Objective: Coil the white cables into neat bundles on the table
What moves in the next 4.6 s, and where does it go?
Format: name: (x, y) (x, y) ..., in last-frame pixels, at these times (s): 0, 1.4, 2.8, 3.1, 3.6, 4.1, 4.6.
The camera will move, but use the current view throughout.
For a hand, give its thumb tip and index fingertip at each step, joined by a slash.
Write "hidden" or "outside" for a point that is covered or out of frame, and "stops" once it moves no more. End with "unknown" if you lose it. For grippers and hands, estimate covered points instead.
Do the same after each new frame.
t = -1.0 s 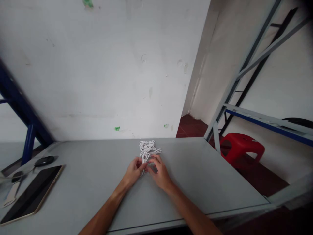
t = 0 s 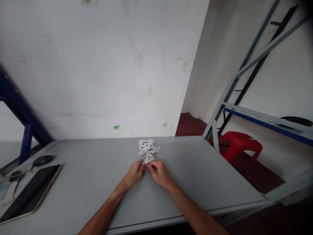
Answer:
right hand: (149, 166)/(150, 174) (149, 170)/(146, 173) (149, 164)/(149, 171) (148, 164)/(148, 169) (150, 162)/(151, 169) (150, 160)/(150, 166) (150, 163)/(147, 165)

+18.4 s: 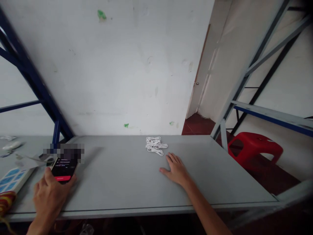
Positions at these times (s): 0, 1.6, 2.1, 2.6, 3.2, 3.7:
left hand: (76, 174)/(47, 168) (75, 175)/(65, 164) (75, 174)/(65, 163) (75, 175)/(64, 165) (78, 172)/(63, 158) unknown

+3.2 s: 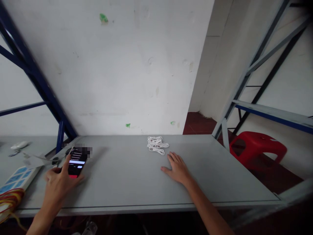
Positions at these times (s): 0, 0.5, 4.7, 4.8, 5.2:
black smartphone: (75, 164) hidden hidden (71, 175) (71, 174)

